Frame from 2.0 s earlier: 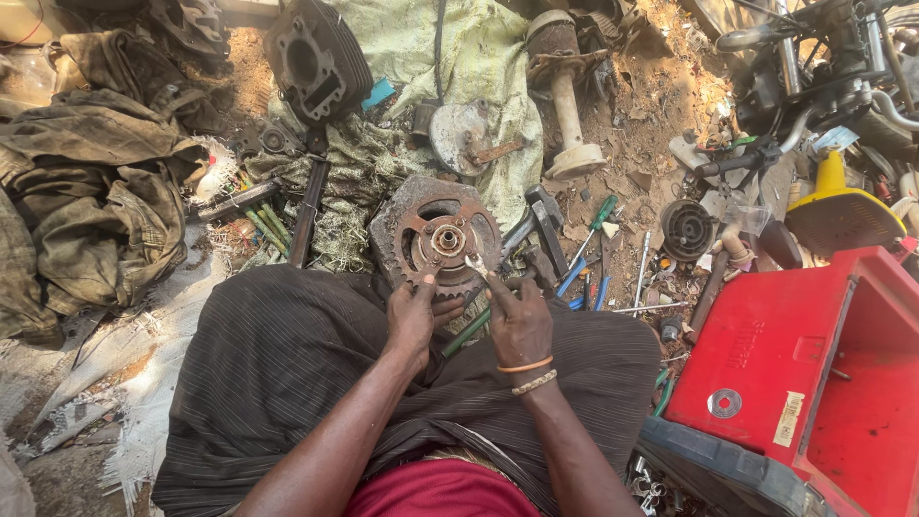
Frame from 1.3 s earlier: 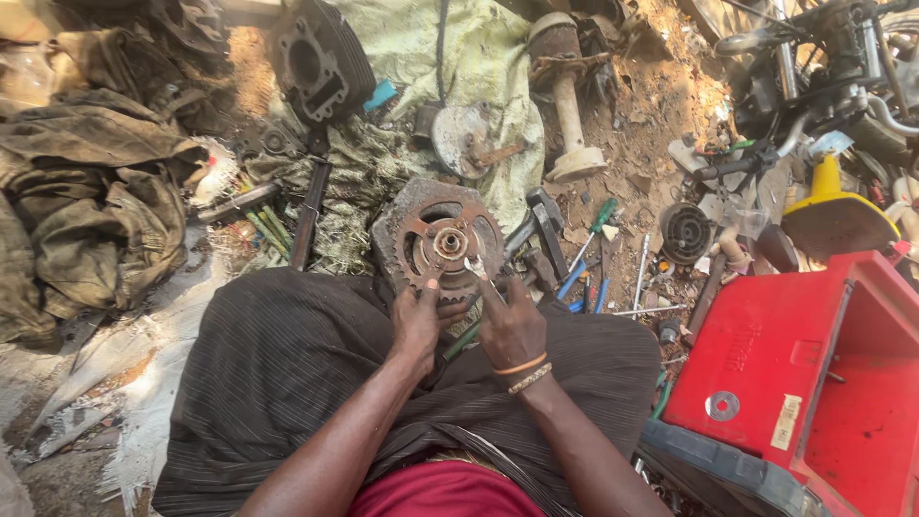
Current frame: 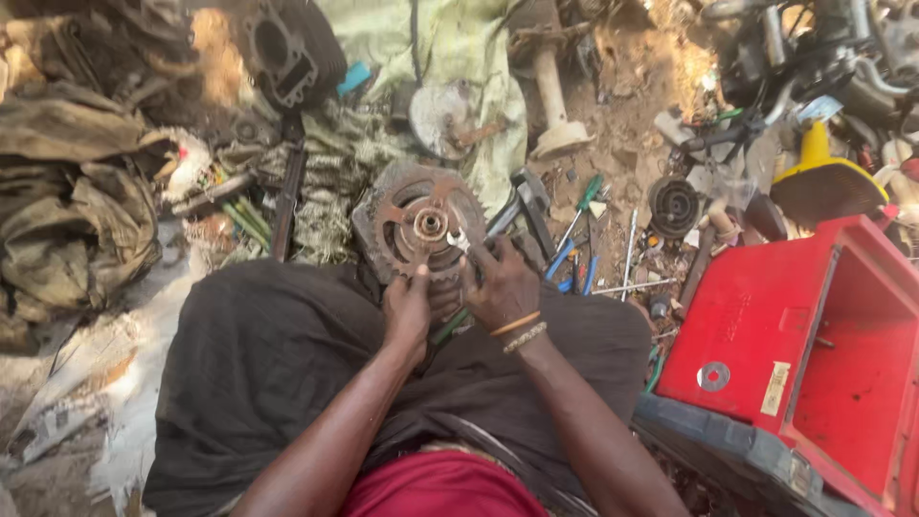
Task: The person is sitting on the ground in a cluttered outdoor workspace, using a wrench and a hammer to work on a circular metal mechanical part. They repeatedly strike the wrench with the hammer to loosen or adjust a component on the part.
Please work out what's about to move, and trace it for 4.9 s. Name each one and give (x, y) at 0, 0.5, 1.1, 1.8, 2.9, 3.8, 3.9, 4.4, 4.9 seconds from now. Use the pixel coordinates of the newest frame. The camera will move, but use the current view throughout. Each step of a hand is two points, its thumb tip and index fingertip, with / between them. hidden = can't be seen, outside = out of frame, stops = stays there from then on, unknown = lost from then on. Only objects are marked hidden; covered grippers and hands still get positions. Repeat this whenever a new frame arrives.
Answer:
silver wrench: (462, 247) (490, 286) (499, 281) (500, 280) (488, 285) (494, 280) (493, 270) (493, 282) (490, 269)
flat steel chisel: (536, 223) (532, 224) (545, 224) (560, 345) (522, 349) (522, 305) (523, 304) (536, 353) (555, 248)
left hand: (425, 270)/(442, 279) (473, 283)/(487, 238) (488, 266)/(485, 213) (489, 268)/(486, 214) (484, 280)/(477, 216) (491, 286)/(494, 227) (486, 285)/(484, 231) (488, 282)/(483, 222) (489, 287)/(483, 214)
right hand: (470, 272)/(474, 257) (543, 247)/(553, 232) (542, 236)/(547, 226) (566, 324)/(556, 311) (532, 325)/(524, 327) (522, 282)/(523, 276) (523, 295)/(523, 286) (529, 333)/(541, 317) (553, 249)/(561, 240)

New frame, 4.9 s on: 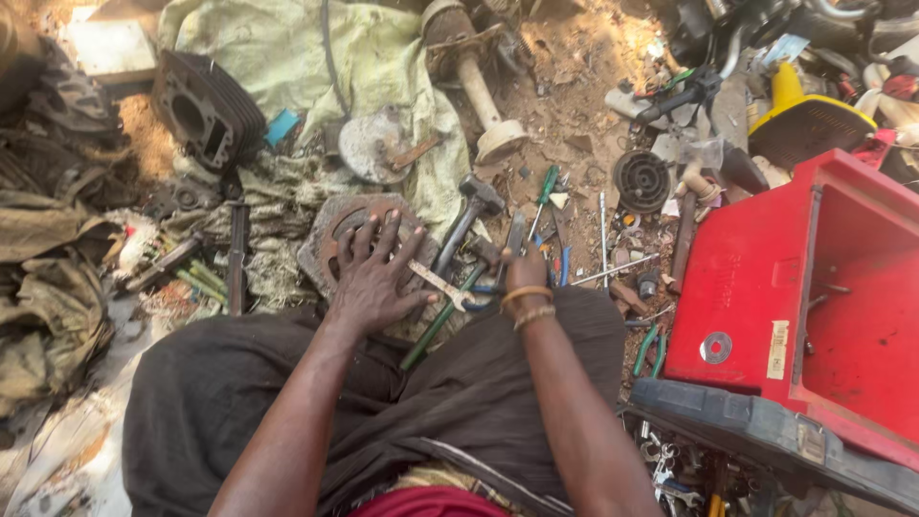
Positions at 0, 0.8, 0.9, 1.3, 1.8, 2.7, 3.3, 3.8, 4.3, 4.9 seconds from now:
rusty sprocket with hub: (368, 248) (373, 251) (379, 248) (372, 244) (384, 270) (387, 261) (383, 270) (378, 275) (373, 270) (367, 264)
silver wrench: (438, 283) (415, 266) (415, 268) (415, 258) (429, 260) (452, 257) (455, 252) (451, 253) (449, 248) (437, 248)
flat steel chisel: (513, 247) (519, 227) stops
green-handled hammer: (445, 313) (445, 313) (445, 313) (445, 313) (445, 313) (452, 309) (469, 305) (534, 326) (531, 310) (503, 319)
left hand: (439, 302)/(420, 231) (409, 267)/(387, 225) (418, 290)/(384, 230) (398, 281)/(406, 246) (392, 264)/(397, 270) (426, 275)/(396, 265) (432, 276)/(389, 269) (434, 275)/(379, 267) (428, 270)/(380, 271) (426, 269)/(381, 273)
right hand: (505, 250)/(515, 238) (444, 295)/(424, 263) (446, 293)/(422, 259) (444, 290)/(414, 258) (432, 264)/(434, 260) (454, 288)/(489, 280) (468, 279)/(475, 279) (519, 316)/(542, 274) (520, 301)/(538, 256) (493, 311)/(502, 274)

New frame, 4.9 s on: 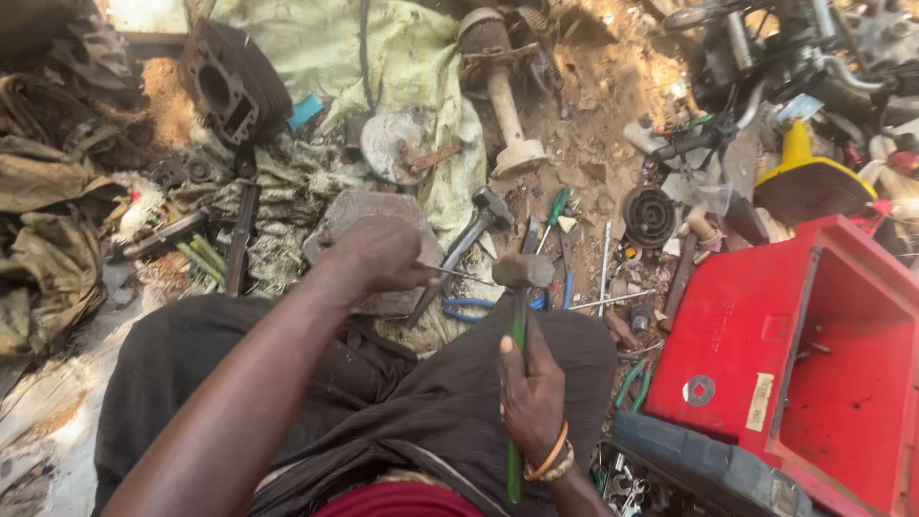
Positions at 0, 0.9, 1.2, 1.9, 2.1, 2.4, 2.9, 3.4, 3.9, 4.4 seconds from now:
silver wrench: (455, 273) (464, 266) (439, 268) (478, 277) (466, 280) (468, 283) (460, 284) (452, 285) (453, 266) (437, 268)
green-handled hammer: (517, 352) (534, 364) (703, 370) (632, 376) (544, 366) (538, 360) (502, 359) (488, 355) (503, 356) (494, 343)
left hand: (442, 292)/(398, 291) (449, 271)/(406, 280) (422, 275)/(391, 284) (436, 265)/(416, 270) (422, 266)/(405, 268) (423, 274)/(404, 281) (412, 273)/(391, 281) (415, 286)/(400, 293) (404, 277)/(404, 276) (411, 282)/(412, 277)
right hand: (506, 342)/(517, 306) (531, 348)/(541, 318) (668, 377)/(698, 334) (587, 361)/(567, 344) (532, 356)/(519, 341) (534, 331)/(520, 353) (504, 325)/(490, 342) (484, 322)/(477, 338) (507, 331)/(492, 344) (492, 320)/(480, 326)

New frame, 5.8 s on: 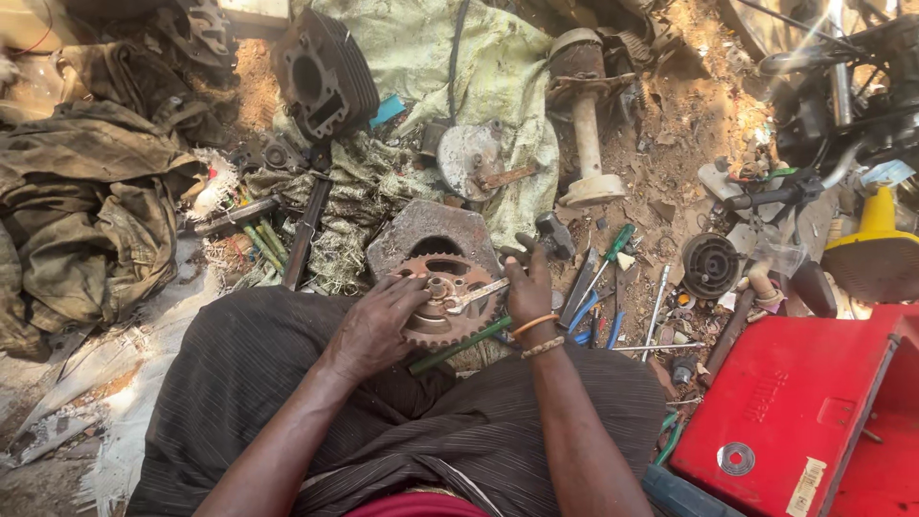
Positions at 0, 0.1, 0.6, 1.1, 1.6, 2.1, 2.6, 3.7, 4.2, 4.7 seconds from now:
rusty sprocket with hub: (438, 299) (442, 298) (446, 292) (455, 312) (453, 262) (450, 268) (453, 271) (446, 254) (441, 264) (441, 264)
silver wrench: (480, 293) (482, 290) (483, 273) (493, 289) (484, 225) (453, 227) (461, 225) (464, 267) (538, 406) (517, 402)
left hand: (426, 338)/(425, 290) (426, 330)/(430, 290) (448, 338)/(441, 277) (446, 258)/(422, 251) (450, 241)/(430, 254) (445, 238)/(430, 243) (450, 221)/(438, 236) (432, 212)/(420, 233) (436, 180)/(419, 181) (345, 200)/(339, 200)
right hand: (509, 259)/(518, 232) (505, 254)/(516, 225) (476, 238)/(496, 223) (496, 246)/(506, 236) (502, 170)/(488, 165) (446, 188)/(441, 186) (455, 220)/(461, 221) (487, 256)/(480, 256) (544, 367)/(529, 366) (542, 353)/(528, 347)

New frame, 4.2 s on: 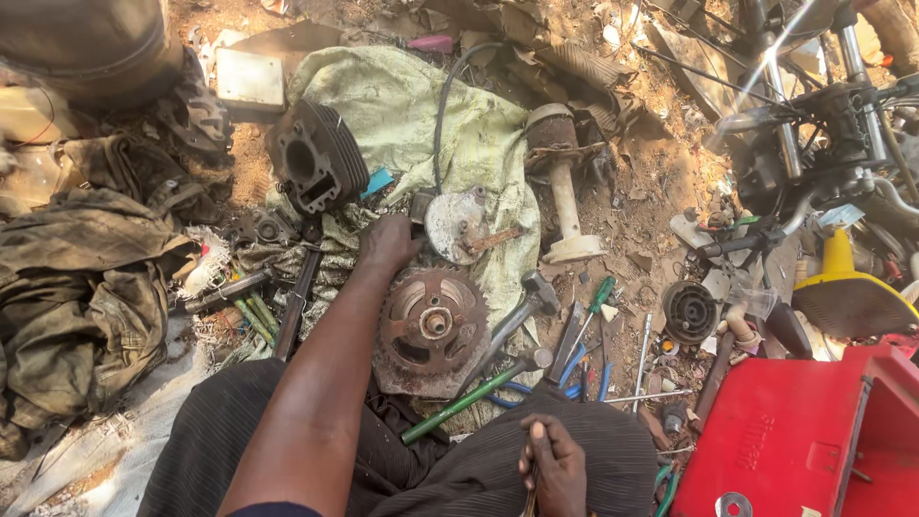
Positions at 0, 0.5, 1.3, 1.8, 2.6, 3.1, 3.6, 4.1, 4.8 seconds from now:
rusty sprocket with hub: (434, 322) (434, 322) (434, 322) (434, 322) (434, 322) (434, 322) (431, 309) (429, 347) (423, 343)
silver wrench: (533, 467) (511, 463) (535, 492) (512, 514) (505, 426) (510, 490) (538, 345) (524, 342) (474, 393)
left hand: (421, 243)/(405, 243) (335, 272)/(329, 270) (416, 488)/(401, 465) (430, 467)/(413, 442) (438, 491)/(416, 459) (420, 406)/(375, 361) (441, 375)/(447, 310) (444, 424)/(455, 317) (459, 391)/(420, 306)
right hand: (536, 425)/(521, 425) (533, 411)/(518, 405) (557, 441)/(546, 431) (533, 457)/(526, 449) (529, 379)/(518, 375) (522, 454)/(521, 433) (559, 359)/(558, 352) (524, 369)/(524, 356) (475, 406)/(478, 387)

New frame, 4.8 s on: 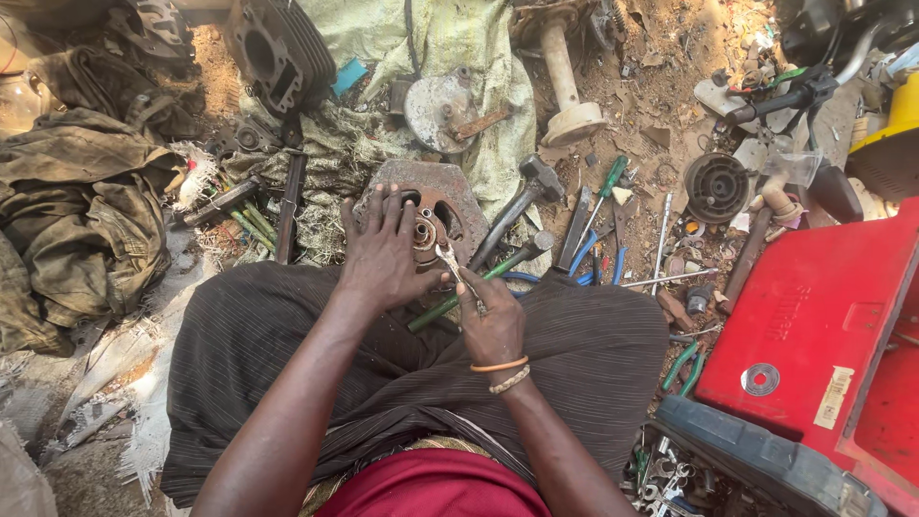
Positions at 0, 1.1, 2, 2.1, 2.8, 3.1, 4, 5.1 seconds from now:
silver wrench: (459, 276) (453, 181) (446, 276) (447, 277) (444, 201) (478, 220) (491, 176) (453, 195)
left hand: (449, 279)/(403, 200) (456, 286)/(420, 205) (444, 294)/(423, 211) (444, 296)/(425, 212) (454, 284)/(424, 210) (459, 286)/(427, 211) stops
right hand: (460, 287)/(464, 270) (449, 121)/(444, 129) (461, 297)/(457, 314) (460, 298)/(459, 315) (436, 161)/(443, 151) (495, 195)/(503, 192) (517, 161)/(535, 151) (460, 155)/(472, 138)

